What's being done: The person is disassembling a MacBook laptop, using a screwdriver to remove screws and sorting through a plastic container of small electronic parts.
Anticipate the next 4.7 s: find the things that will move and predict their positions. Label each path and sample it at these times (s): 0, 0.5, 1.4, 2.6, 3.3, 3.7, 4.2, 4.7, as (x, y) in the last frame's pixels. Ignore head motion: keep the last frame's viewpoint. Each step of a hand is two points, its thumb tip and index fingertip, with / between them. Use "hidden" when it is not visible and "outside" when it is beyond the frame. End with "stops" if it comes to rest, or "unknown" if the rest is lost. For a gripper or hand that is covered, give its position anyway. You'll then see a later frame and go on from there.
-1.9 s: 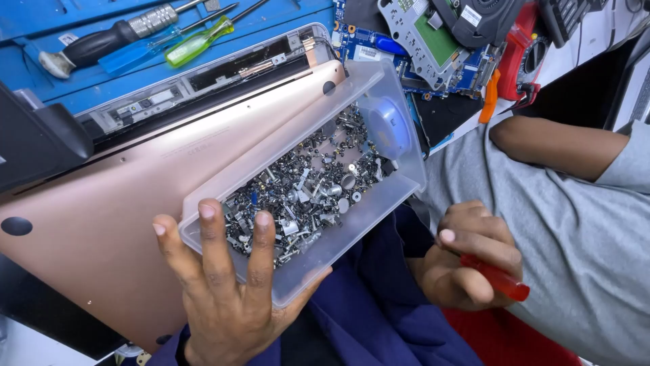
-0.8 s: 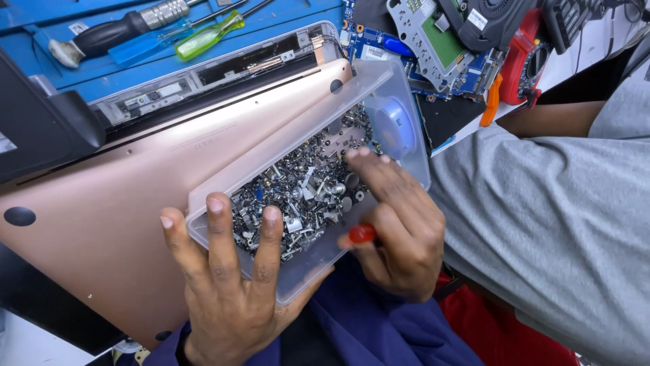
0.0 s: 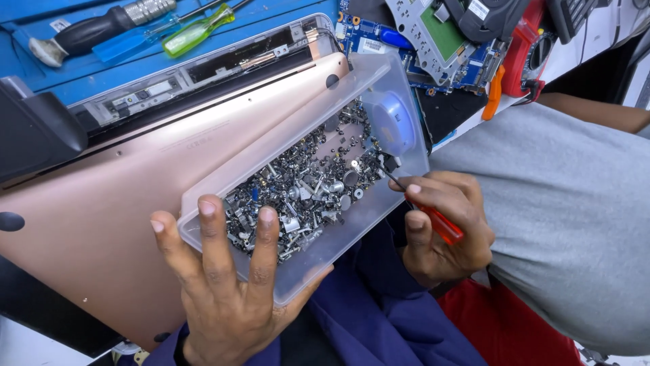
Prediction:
red-handled screwdriver: (431, 213) (410, 192) (468, 351) (437, 330) (445, 334) (481, 253) (471, 211) (416, 149)
tiny dark screw: hidden hidden (412, 325) (377, 344) (374, 331) hidden hidden hidden
left hand: (340, 262)/(266, 214) (335, 266)/(268, 214) outside (375, 342)/(368, 342) (378, 332)/(369, 334) (364, 343)/(368, 346) (356, 343)/(360, 342) (363, 355)/(366, 354)
right hand: (416, 212)/(414, 192) (394, 179)/(396, 164) (480, 360)/(467, 339) (457, 338)/(433, 323) (456, 355)/(441, 321) (483, 251)/(483, 243) (468, 199)/(475, 200) (412, 143)/(415, 132)

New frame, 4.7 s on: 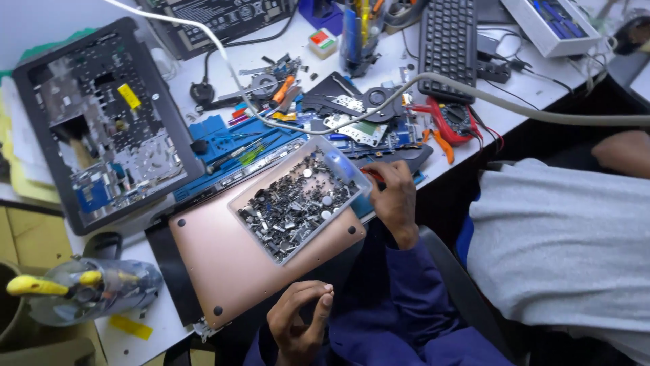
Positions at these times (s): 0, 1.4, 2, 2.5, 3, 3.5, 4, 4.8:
yellow-green screwdriver: (254, 154) hidden (239, 161) (399, 246) (376, 247) (369, 259) (365, 260) (358, 264)
tiny dark screw: hidden hidden hidden (304, 309) (308, 297) (309, 286) stops
left hand: (328, 292)/(330, 291) (280, 332)/(280, 331) (271, 324)/(265, 328) (306, 318)/(298, 316) (311, 299)/(302, 299) (314, 294)/(283, 289) (308, 291)/(299, 288) (306, 286)/(298, 286)
right hand: (368, 175)/(365, 167) (237, 179)/(234, 180) (241, 155)/(237, 160) (415, 231)/(413, 216) (388, 226)/(388, 216) (387, 250)/(401, 235) (385, 256)/(397, 240) (378, 262)/(388, 245)

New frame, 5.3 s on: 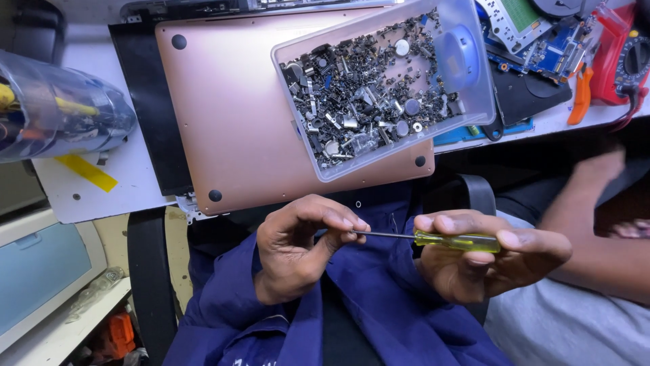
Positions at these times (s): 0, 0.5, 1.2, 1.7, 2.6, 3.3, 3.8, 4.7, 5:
yellow-green screwdriver: (443, 240) (441, 243) (458, 254) (469, 247) (509, 192) (491, 179) (475, 174) (468, 178) (476, 177)
tiny dark screw: (359, 232) (357, 232) (377, 240) (391, 227) hidden hidden hidden hidden hidden
left hand: (355, 230)/(345, 228) (353, 224)/(348, 228) (371, 230)/(367, 234) (386, 226)/(388, 218) (415, 167)/(429, 170) (413, 164)/(439, 173) (413, 169)/(434, 181) (413, 165)/(436, 175) (416, 167)/(441, 177)
right hand: (478, 262)/(511, 243) (450, 257)/(484, 227) (443, 275)/(521, 256) (450, 260)/(515, 248) (516, 184)/(525, 185) (483, 181)/(492, 147) (462, 166)/(490, 164) (474, 193)/(509, 167) (491, 195)/(518, 166)

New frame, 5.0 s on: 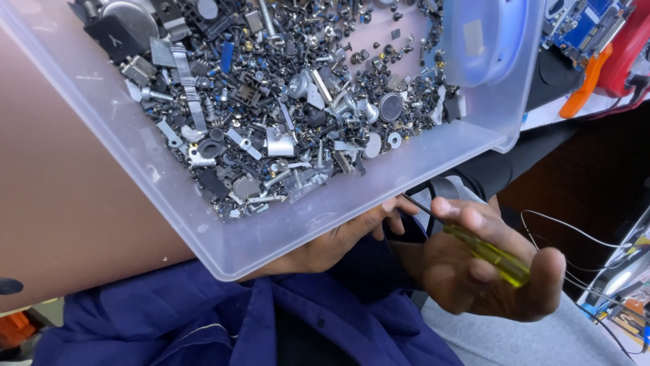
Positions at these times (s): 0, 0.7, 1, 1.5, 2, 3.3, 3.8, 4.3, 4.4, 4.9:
yellow-green screwdriver: (477, 247) (480, 277) (478, 267) (482, 250) (504, 267) (533, 276) (519, 265) (497, 219) (502, 221) (505, 214)
left hand: (387, 210)/(416, 210) (383, 209)/(414, 212) (386, 204)/(414, 209) (390, 204)/(415, 209) (404, 271)/(407, 237) (400, 243)/(416, 207) (359, 247)/(374, 215) (357, 220)/(369, 204) (370, 215)/(379, 200) (412, 204)/(420, 178)
right hand: (493, 273)/(559, 266) (462, 272)/(506, 281) (464, 269)/(519, 277) (479, 262)/(513, 265) (509, 293)/(545, 282) (536, 274)/(567, 271) (560, 260)/(564, 239) (533, 214)/(515, 195) (537, 213)/(519, 195) (532, 203)/(514, 185)

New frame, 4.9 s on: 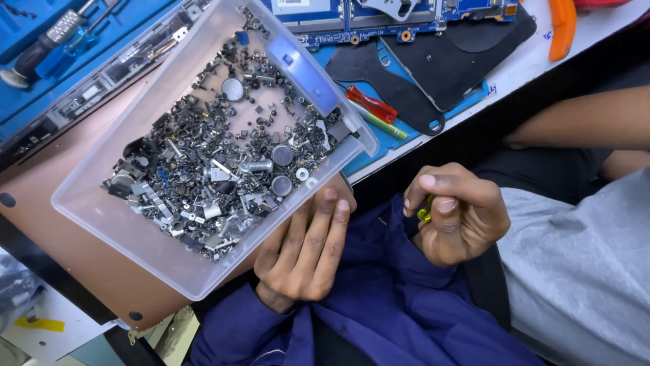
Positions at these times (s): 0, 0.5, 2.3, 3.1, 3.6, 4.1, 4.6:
yellow-green screwdriver: (426, 213) (406, 255) (314, 245) (205, 206) (218, 205) (217, 187) (197, 179)
left hand: (333, 227)/(346, 201) (329, 289)/(337, 273) (261, 288)/(223, 249) (259, 291)/(222, 253) (257, 292)/(220, 252) (260, 293)/(222, 253) (250, 291)/(217, 253)
right hand: (446, 196)/(432, 182) (439, 262)/(445, 240) (324, 217)/(291, 95) (170, 208)/(235, 179) (172, 215)/(258, 178) (176, 197)/(238, 165) (163, 203)/(218, 170)

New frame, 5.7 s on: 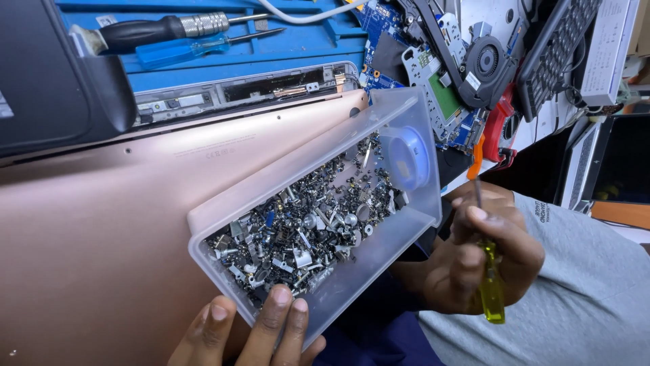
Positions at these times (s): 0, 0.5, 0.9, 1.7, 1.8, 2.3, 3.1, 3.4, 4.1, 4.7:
yellow-green screwdriver: (489, 269) (432, 224) (426, 222) outside outside outside outside outside outside outside
left hand: (324, 344)/(300, 304) (323, 343)/(299, 303) (321, 348)/(299, 304) outside outside outside outside outside outside outside
right hand: (480, 261)/(484, 228) (415, 205)/(424, 204) (406, 200)/(418, 198) outside outside outside outside outside outside outside

